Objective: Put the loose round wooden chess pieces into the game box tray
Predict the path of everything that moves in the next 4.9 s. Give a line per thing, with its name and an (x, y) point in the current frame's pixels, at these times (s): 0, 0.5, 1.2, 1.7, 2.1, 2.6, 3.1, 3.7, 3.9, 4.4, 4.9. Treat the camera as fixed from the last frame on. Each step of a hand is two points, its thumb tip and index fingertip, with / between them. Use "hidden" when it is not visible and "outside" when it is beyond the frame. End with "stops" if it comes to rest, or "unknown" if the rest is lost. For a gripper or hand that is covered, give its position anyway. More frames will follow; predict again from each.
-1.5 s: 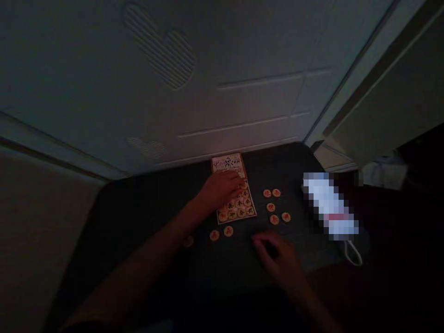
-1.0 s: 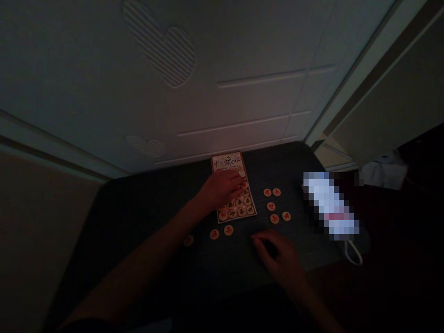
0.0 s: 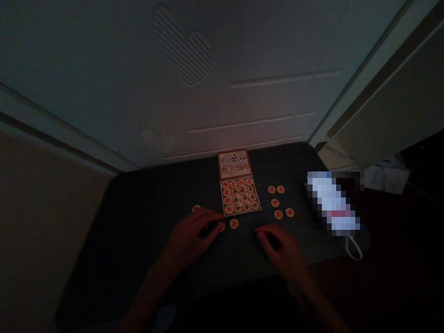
round wooden chess piece: (195, 233) (195, 233) (195, 233) (196, 234) (196, 237) (226, 245) stops
left hand: (220, 227)/(223, 219) (229, 252)/(234, 249) (193, 241)/(191, 229) (195, 240)/(195, 230) (200, 241)/(198, 232) (228, 248)/(231, 239) (225, 247)/(229, 240) (225, 250)/(230, 241) stops
right hand: (260, 236)/(255, 234) (257, 236)/(254, 235) (256, 234)/(254, 231) (255, 233)/(253, 231) (255, 234)/(253, 232) (241, 248)/(240, 243) (229, 251)/(227, 247) (230, 249)/(227, 245) (230, 248)/(229, 243) stops

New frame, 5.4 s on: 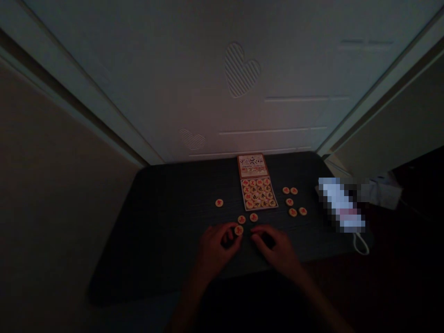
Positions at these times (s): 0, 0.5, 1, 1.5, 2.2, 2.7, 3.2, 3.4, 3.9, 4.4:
round wooden chess piece: (239, 230) (228, 222) stops
round wooden chess piece: (219, 203) (219, 203) (220, 203) (225, 210) (259, 227) (266, 197) (256, 191) stops
left hand: (238, 237)/(239, 227) (227, 228)/(227, 219) (218, 210)/(216, 202) (227, 211)/(225, 208) (253, 234)/(259, 227) (217, 215)/(219, 210) stops
right hand: (255, 238)/(251, 232) (255, 237)/(251, 234) (256, 237)/(252, 235) (255, 237)/(251, 233) (260, 230)/(257, 225) (266, 198)/(263, 193) (258, 191)/(257, 191) (259, 192)/(259, 191) (257, 194)/(256, 193) (256, 193)/(255, 192)

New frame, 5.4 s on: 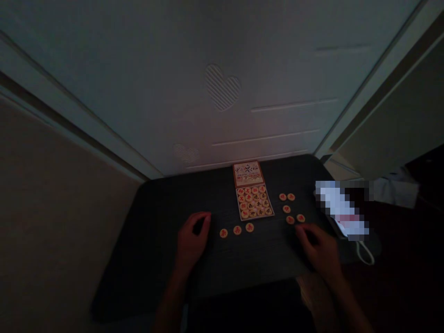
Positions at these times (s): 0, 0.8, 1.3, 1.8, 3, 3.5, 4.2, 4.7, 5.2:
round wooden chess piece: (282, 197) (283, 196) (286, 202) (258, 247) (255, 244) (255, 242) (257, 244) stops
left hand: (209, 218)/(211, 215) (285, 196)/(283, 198) (286, 208)/(289, 202) (261, 252)/(265, 247) (257, 249)/(259, 235) (256, 248)/(259, 233) (258, 253)/(261, 236) stops
right hand: (297, 231)/(296, 230) (302, 224)/(300, 232) (303, 225)/(299, 231) (276, 240)/(272, 241) (260, 247)/(258, 244) (260, 247)/(259, 244) (260, 245)/(260, 244) (258, 247)/(261, 245) (261, 244)/(262, 244)

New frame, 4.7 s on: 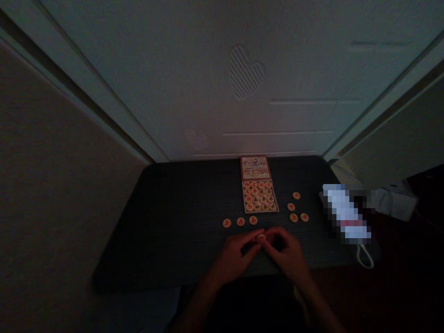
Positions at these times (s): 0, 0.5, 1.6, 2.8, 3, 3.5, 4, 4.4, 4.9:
round wooden chess piece: (261, 238) (261, 237) (259, 200) stops
round wooden chess piece: (291, 206) (291, 206) (291, 206) (291, 206) (291, 206) (291, 206) (291, 207) (291, 208) (281, 213)
left hand: (261, 246)/(266, 232) (262, 244)/(263, 231) (259, 241)/(261, 243) (259, 242)/(261, 244) (258, 242)/(261, 243) (259, 242)/(261, 244) (259, 242)/(261, 243) (259, 241)/(261, 243) (258, 239)/(260, 239)
right hand: (261, 240)/(263, 239) (264, 237)/(264, 237) (259, 198)/(261, 200) (257, 203)/(257, 202) (258, 204)/(257, 202) (257, 202)/(257, 202) (278, 206)/(278, 203) (289, 207)/(293, 210) (282, 218)/(284, 215)

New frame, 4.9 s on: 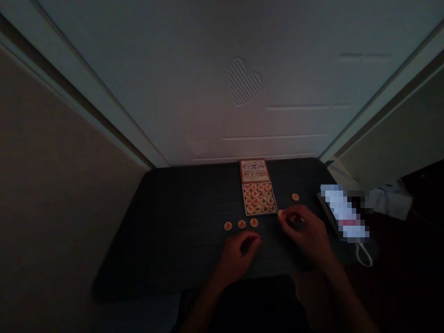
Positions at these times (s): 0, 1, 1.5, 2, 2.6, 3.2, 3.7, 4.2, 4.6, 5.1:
round wooden chess piece: (281, 214) (258, 238) (259, 234) (260, 236) (263, 233) (265, 198) (264, 195) (264, 193) stops
left hand: (259, 241)/(261, 241) (256, 235)/(261, 231) (258, 238)/(263, 232) (259, 244)/(260, 231) (261, 240)/(265, 230) (264, 203)/(263, 198) (266, 201)/(264, 199) (266, 197)/(266, 196) (263, 196)/(263, 191) (263, 196)/(263, 190)
right hand: (282, 219)/(284, 216) (260, 245)/(257, 236) (262, 241)/(258, 234) (263, 238)/(262, 233) (269, 234)/(266, 230) (276, 228)/(273, 226) stops

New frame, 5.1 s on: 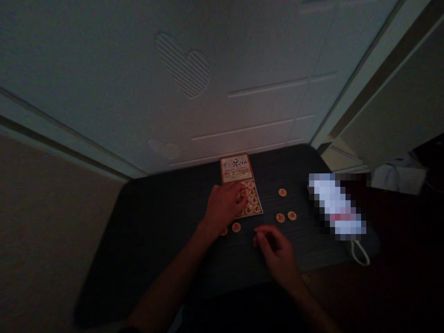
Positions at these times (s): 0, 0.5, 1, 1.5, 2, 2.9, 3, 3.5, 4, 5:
round wooden chess piece: (291, 216) (291, 216) (291, 216) (290, 215) (291, 216) (233, 251) (233, 250) (236, 249) stops
left hand: (245, 197)/(245, 190) (211, 240)/(212, 235) (211, 242)/(209, 228) (211, 242)/(209, 229) (211, 242)/(210, 229) (232, 256)/(236, 252) (231, 256)/(235, 251) (233, 255)/(237, 247) (233, 252)/(237, 249) (235, 256)/(237, 244)
right hand: (258, 234)/(255, 232) (257, 233)/(254, 232) (253, 235)/(251, 232) (293, 222)/(293, 215) (291, 223)/(292, 215) (236, 266)/(228, 256) (236, 263)/(230, 254) (235, 250)/(238, 244) stops

